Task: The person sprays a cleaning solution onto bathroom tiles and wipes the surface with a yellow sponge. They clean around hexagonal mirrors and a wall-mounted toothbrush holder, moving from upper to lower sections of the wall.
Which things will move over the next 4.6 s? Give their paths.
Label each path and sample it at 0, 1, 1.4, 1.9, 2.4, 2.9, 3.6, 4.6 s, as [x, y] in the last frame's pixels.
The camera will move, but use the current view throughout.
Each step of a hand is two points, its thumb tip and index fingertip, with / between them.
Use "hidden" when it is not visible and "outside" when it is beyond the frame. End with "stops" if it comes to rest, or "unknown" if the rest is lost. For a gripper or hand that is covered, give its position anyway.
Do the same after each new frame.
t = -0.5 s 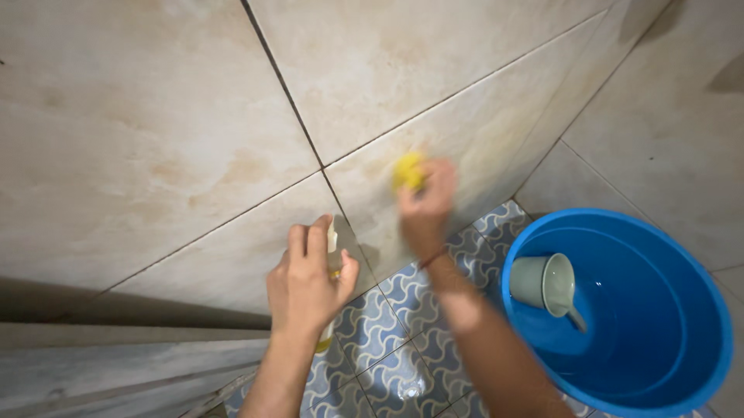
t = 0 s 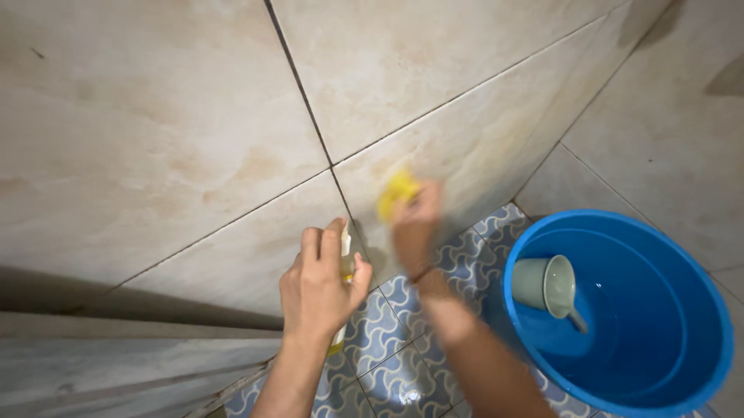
yellow sponge: [398, 194] [384, 224] [494, 156] [531, 152] [529, 152] [527, 143] [548, 123] [520, 124]
yellow and white spray bottle: [344, 279] [357, 272] [371, 274] [467, 238] [501, 223] [509, 217] [517, 211] [474, 222]
left hand: [357, 255]/[342, 219] [371, 249]/[356, 214] [387, 253]/[376, 218] [482, 223]/[476, 185] [512, 211]/[511, 175] [520, 207]/[519, 170] [527, 199]/[526, 164] [485, 208]/[482, 169]
right hand: [408, 197]/[422, 184] [401, 218]/[409, 218] [492, 158]/[501, 154] [527, 156]/[537, 151] [539, 147]/[542, 149] [535, 149]/[546, 137] [563, 131]/[570, 122] [534, 134]/[539, 117]

